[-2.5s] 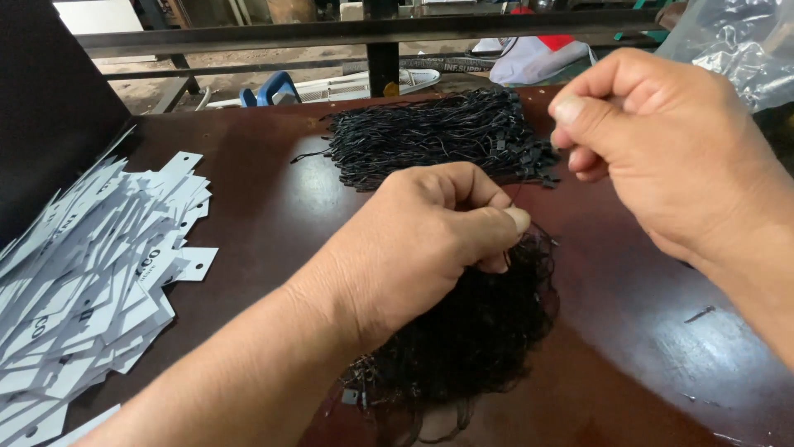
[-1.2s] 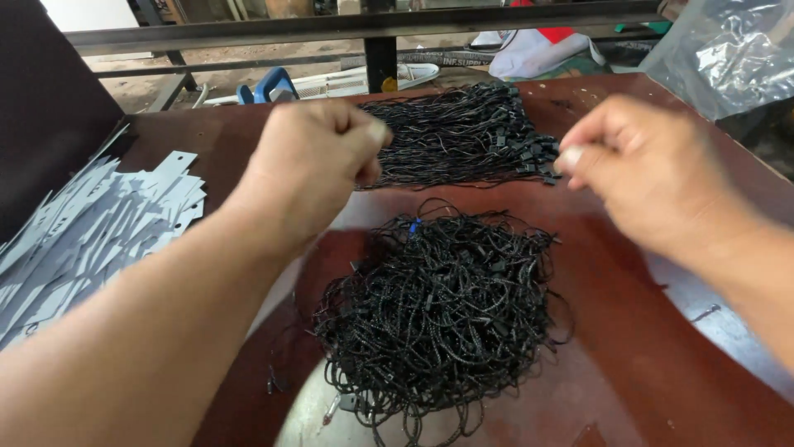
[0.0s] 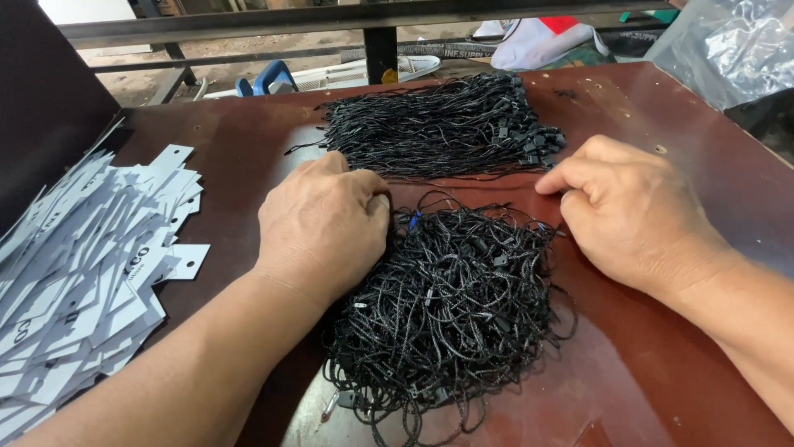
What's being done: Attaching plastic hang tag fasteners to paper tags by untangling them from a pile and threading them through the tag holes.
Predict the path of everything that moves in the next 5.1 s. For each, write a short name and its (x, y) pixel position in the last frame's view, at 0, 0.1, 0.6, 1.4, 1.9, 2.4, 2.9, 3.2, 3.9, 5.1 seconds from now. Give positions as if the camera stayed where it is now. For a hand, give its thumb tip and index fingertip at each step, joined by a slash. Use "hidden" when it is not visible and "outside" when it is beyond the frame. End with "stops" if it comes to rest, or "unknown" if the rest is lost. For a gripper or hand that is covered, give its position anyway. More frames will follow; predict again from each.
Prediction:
tangled pile of black tag fasteners: (440, 308) (440, 308) (440, 308) (440, 308) (443, 305) (455, 313) (458, 324) (449, 318) (437, 313) (442, 319)
black string tag fastener: hidden hidden hidden (514, 211) (504, 205) (518, 187) (549, 120) (559, 180) (532, 199) (540, 189)
left hand: (373, 193)/(384, 199) (373, 193)/(381, 196) (366, 188)/(378, 195) (387, 214)/(395, 216) (405, 222)/(402, 221) (522, 262)/(496, 205) (553, 170)/(537, 179) (471, 178)/(465, 213) (445, 158)/(440, 184) (480, 146)/(494, 140)
right hand: (582, 190)/(545, 191) (573, 186)/(538, 181) (555, 193)/(527, 185) (532, 202)/(521, 204) (523, 196)/(508, 190) (556, 176)/(546, 180) (571, 71)/(553, 71) (601, 97)/(589, 106) (570, 170)/(563, 155) (572, 160)/(568, 162)

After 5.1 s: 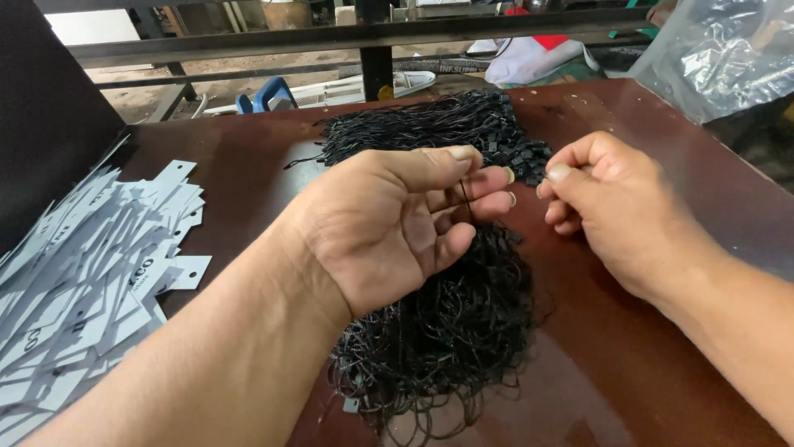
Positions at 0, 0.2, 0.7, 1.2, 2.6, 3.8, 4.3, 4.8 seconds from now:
tangled pile of black tag fasteners: (434, 325) (430, 322) (441, 313) (460, 321) (442, 317) (442, 317) (442, 317) (449, 316)
black string tag fastener: (527, 201) (520, 211) (523, 199) (549, 202) (472, 180) (442, 151) hidden hidden
left hand: (467, 162)/(480, 157) (473, 190)/(466, 188) (494, 160)/(476, 159) (544, 166)/(526, 176) (365, 182)/(373, 186) (350, 157)/(350, 163) (404, 188)/(398, 212) (416, 234)/(411, 247)
right hand: (556, 174)/(553, 175) (545, 187)/(540, 197) (560, 179)/(539, 177) (590, 165)/(575, 160) (585, 175)/(577, 179) (530, 139)/(528, 141) (523, 244)/(510, 233) (518, 264)/(514, 253)

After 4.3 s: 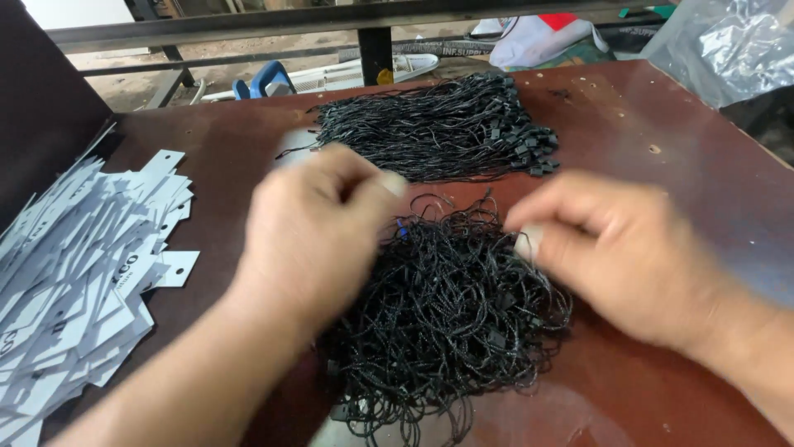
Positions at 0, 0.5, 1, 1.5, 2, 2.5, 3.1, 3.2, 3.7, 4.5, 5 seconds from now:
tangled pile of black tag fasteners: (444, 317) (444, 316) (447, 318) (442, 308) (450, 302) (445, 303) (452, 303) (449, 300) (448, 303) (464, 310) (447, 311)
black string tag fastener: hidden hidden (530, 222) (575, 214) (602, 216) (531, 235) (550, 228) (565, 221) (560, 215) (546, 210) (554, 210)
left hand: (396, 181)/(390, 207) (408, 230)/(404, 243) (404, 231)/(402, 244) (400, 221)/(403, 239) (398, 224)/(403, 242) (399, 224)/(405, 239) (399, 226)/(404, 241) (400, 225)/(406, 242) (403, 226)/(406, 241) (480, 233)/(456, 203) (470, 128)/(464, 147)
right hand: (523, 239)/(509, 227) (517, 260)/(513, 249) (539, 232)/(526, 231) (586, 198)/(577, 187) (642, 213)/(627, 172) (545, 238)/(557, 249) (561, 208)/(593, 226) (579, 197)/(594, 217) (584, 203)/(582, 224) (566, 216)/(566, 212) (572, 199)/(577, 216)

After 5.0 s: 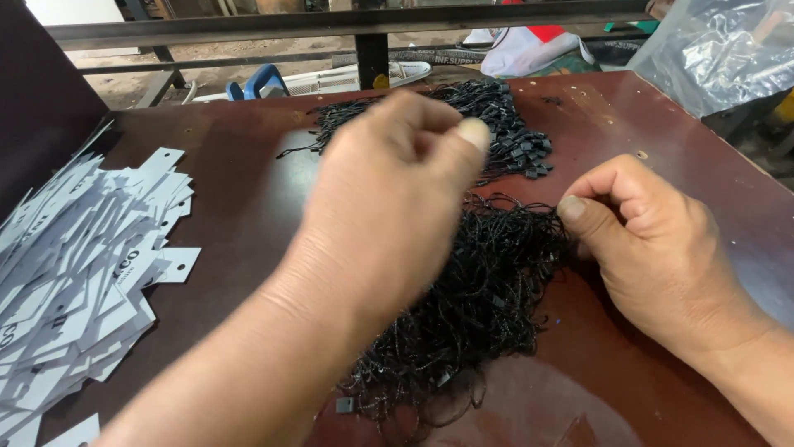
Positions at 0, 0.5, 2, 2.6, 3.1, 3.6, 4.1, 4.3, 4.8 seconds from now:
tangled pile of black tag fasteners: (453, 304) (450, 310) (464, 317) (448, 318) (448, 306) (443, 297) stops
black string tag fastener: (552, 211) (551, 207) (518, 189) (530, 182) (559, 153) (480, 156) (449, 139) (441, 140) hidden
left hand: (479, 128)/(470, 147) (514, 269)/(496, 237) (519, 194)/(506, 223) (504, 185)/(503, 194) (518, 108)/(532, 110) (366, 147)/(379, 164) (346, 146)/(345, 155) (340, 149)/(346, 159) (370, 140)/(361, 130)
right hand: (570, 200)/(574, 217) (577, 199)/(558, 190) (510, 162)/(520, 187) (566, 188)/(550, 185) (591, 167)/(590, 150) (589, 169)/(579, 159) (547, 126)/(547, 127) (539, 128)/(531, 130) (521, 143)/(512, 130)

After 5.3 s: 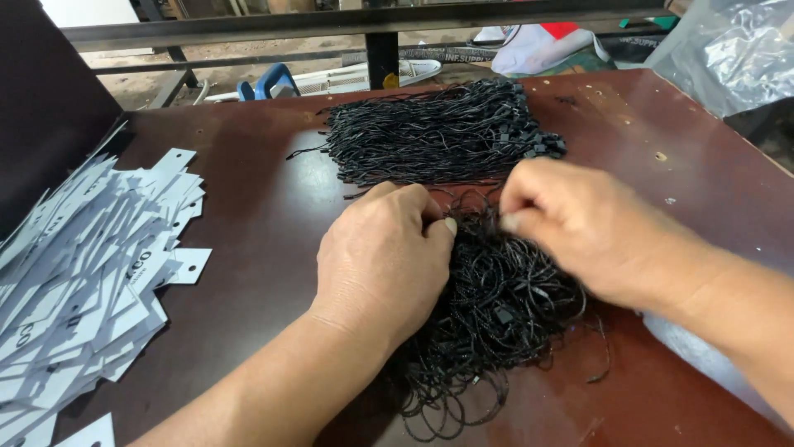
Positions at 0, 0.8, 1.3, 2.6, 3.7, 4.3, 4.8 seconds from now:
tangled pile of black tag fasteners: (478, 310) (470, 319) (465, 311) (435, 308) (435, 308) (435, 308) (454, 312)
black string tag fastener: (496, 226) (553, 126) (568, 117) (463, 174) (446, 140) hidden hidden
left hand: (443, 222)/(436, 233) (481, 224)/(477, 240) (456, 246)/(482, 216) (351, 172)/(347, 201) (350, 148)/(357, 161) (324, 131)/(331, 121) (436, 239)/(389, 275)
right hand: (507, 218)/(521, 231) (652, 17)/(641, 9) outside (587, 177)/(578, 182) (545, 127)/(537, 128) (578, 122)/(562, 103) (532, 268)/(546, 280)

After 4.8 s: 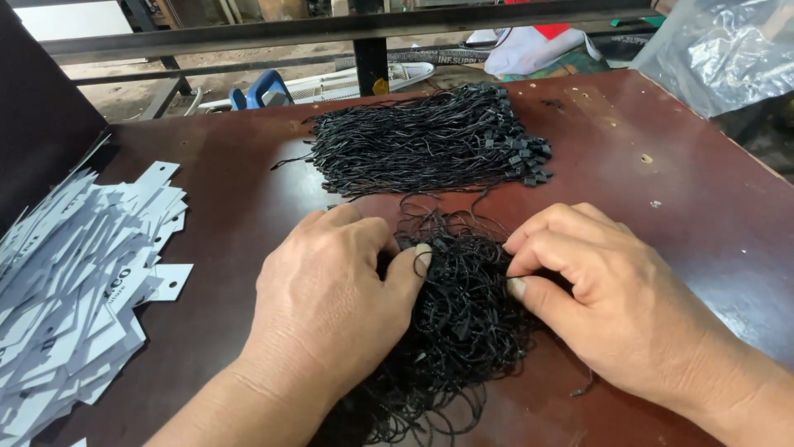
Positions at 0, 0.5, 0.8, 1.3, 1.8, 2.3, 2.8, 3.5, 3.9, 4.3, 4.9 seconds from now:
tangled pile of black tag fasteners: (440, 323) (451, 325) (452, 334) (452, 335) (446, 336) (428, 336) (418, 339) (418, 349) (406, 336) stops
black string tag fastener: hidden hidden hidden hidden hidden hidden hidden (442, 235) (478, 187) (511, 175) (436, 135)
left hand: (418, 251)/(370, 289) (467, 273)/(412, 288) (461, 278)/(405, 297) (447, 282)/(398, 292) (447, 236)/(418, 234) (407, 238)/(410, 241) (394, 191)/(398, 170) (433, 209)/(430, 150) (493, 214)/(453, 163) (426, 196)/(372, 264) (319, 127)/(334, 146)
right hand: (515, 279)/(529, 290) (516, 266)/(502, 229) (504, 289)/(495, 262) (482, 224)/(466, 215) (489, 236)/(477, 220) (482, 230)/(500, 246) (497, 189)/(484, 179) (437, 225)/(434, 235) (499, 152)/(490, 152) (602, 136)/(591, 145) (551, 137)/(552, 131)

